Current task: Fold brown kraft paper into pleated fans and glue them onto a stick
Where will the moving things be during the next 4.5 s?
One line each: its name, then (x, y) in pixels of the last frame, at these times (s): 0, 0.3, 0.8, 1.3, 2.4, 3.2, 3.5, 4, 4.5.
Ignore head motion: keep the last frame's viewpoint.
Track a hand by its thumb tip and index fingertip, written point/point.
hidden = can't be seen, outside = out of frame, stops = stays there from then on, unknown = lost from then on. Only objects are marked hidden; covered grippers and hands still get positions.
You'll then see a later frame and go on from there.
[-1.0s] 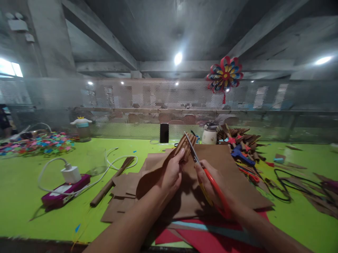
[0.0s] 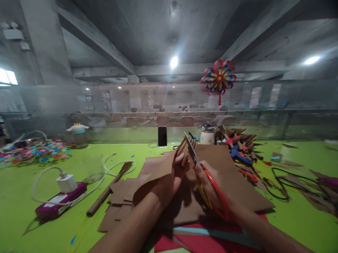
scissors with red and yellow handles: (202, 171) (202, 169) (210, 166) (223, 164) hidden (245, 171) stops
small pleated brown paper piece: (183, 148) (184, 148) (183, 149) (182, 155) (196, 167) (189, 158) stops
left hand: (185, 156)/(183, 152) (186, 156)/(184, 153) (186, 157)/(185, 153) (185, 159)/(185, 156) (197, 171)/(194, 167) (190, 163)/(192, 166) (190, 163)/(194, 167) (195, 168)/(195, 175) (195, 166)/(196, 173)
right hand: (197, 167)/(196, 175) (197, 168)/(196, 174) (203, 161)/(203, 168) (219, 162)/(224, 161) unknown

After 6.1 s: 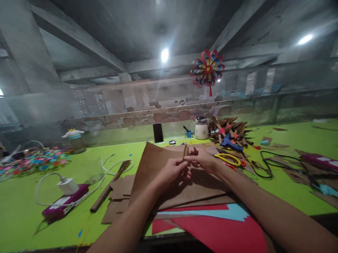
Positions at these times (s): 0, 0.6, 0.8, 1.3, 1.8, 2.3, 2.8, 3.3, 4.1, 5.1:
left hand: (190, 162)/(194, 167) (187, 161)/(192, 166) (186, 160)/(192, 167) (185, 158)/(190, 169) (185, 159)/(188, 167) (186, 156)/(190, 165) (189, 159)/(189, 166) (191, 161)/(190, 169) (185, 156)/(186, 162) (186, 161)/(186, 165)
right hand: (185, 158)/(190, 160) (188, 159)/(189, 161) (188, 158)/(190, 160) (189, 159)/(190, 161) (187, 159)/(191, 157) (187, 156)/(189, 158) (186, 157)/(189, 158) (194, 141)/(198, 144) (183, 153)/(187, 155) (185, 155)/(188, 161)

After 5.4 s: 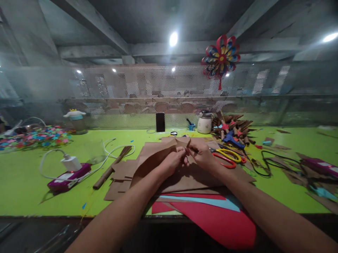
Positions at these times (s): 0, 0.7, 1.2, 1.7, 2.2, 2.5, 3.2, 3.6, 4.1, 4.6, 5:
small pleated brown paper piece: (187, 145) (182, 147) (186, 143) (187, 139) (191, 140) (191, 141) (189, 138) stops
right hand: (187, 149)/(188, 153) (184, 150)/(183, 151) (190, 140)/(188, 141) (199, 135)/(193, 135) (195, 135)/(193, 137) (196, 133)/(191, 138) (193, 139)/(190, 140) (193, 143)/(189, 139) stops

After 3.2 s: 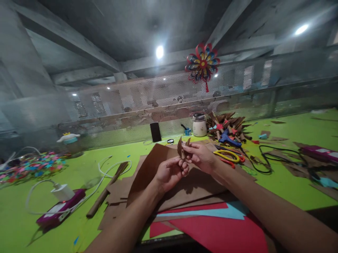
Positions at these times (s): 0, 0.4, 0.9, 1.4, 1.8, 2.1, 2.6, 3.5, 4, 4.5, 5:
small pleated brown paper piece: (181, 148) (182, 148) (181, 147) (179, 147) (181, 148) (182, 148) (182, 151) (188, 158) (186, 160) (187, 160) (186, 155)
brown paper stick with fringe and yellow string: (107, 190) (107, 190) (107, 190) (107, 190) (107, 190) (107, 190) (107, 190) (109, 188) (110, 187) (78, 177) (156, 142)
left hand: (179, 159)/(180, 165) (179, 160)/(180, 166) (179, 159)/(181, 165) (179, 158)/(180, 164) (180, 160)/(182, 166) (182, 161)/(183, 167) (183, 163)/(183, 170) (148, 144)/(152, 147) (110, 195)/(107, 201) (80, 188)/(79, 190) (159, 153)/(157, 156)
right hand: (184, 148)/(182, 149) (184, 153)/(180, 149) (184, 154)/(181, 148) (184, 152)/(183, 146) (183, 152)/(183, 149) (182, 154)/(180, 153) (180, 156)/(181, 155) (183, 163)/(186, 167) (183, 165)/(185, 170) (183, 164)/(185, 169) (183, 159)/(183, 162)

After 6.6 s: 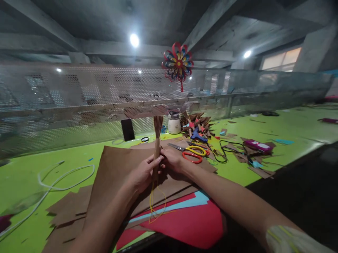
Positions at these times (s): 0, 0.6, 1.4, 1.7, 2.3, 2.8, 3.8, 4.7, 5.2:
small pleated brown paper piece: (161, 151) (153, 155) (153, 156) hidden hidden hidden hidden hidden hidden
brown paper stick with fringe and yellow string: (157, 148) (147, 153) (145, 152) (143, 151) (144, 150) (146, 150) (146, 151) (148, 146) (150, 145)
blue hot glue gun: (198, 136) (195, 134) (206, 118) (188, 124) (168, 149) (167, 150) hidden (174, 149) (176, 148)
left hand: (162, 159)/(164, 158) (157, 159)/(156, 161) (149, 158)/(154, 160) (150, 156)/(153, 157) (153, 158)/(153, 156) (153, 160)/(153, 155) (150, 164)/(149, 159) (148, 153)/(156, 155) (148, 151)/(156, 155)
right hand: (157, 149)/(157, 161) (196, 139)/(197, 127) (206, 123)/(208, 119) (185, 127)/(183, 127) (169, 153)/(171, 161) (167, 154)/(171, 161) unknown

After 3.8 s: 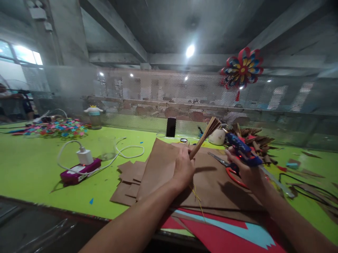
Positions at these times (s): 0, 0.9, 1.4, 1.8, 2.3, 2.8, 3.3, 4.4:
brown paper stick with fringe and yellow string: (198, 146) (200, 142) (200, 142) (200, 140) (201, 141) (219, 146) (225, 147) (228, 147)
left hand: (194, 161)/(195, 155) (197, 149)/(205, 154) (196, 147)/(204, 154) (196, 148)/(204, 155) (197, 150)/(205, 157) (215, 163)/(213, 167) (211, 166)/(211, 163) (210, 164)/(211, 159)

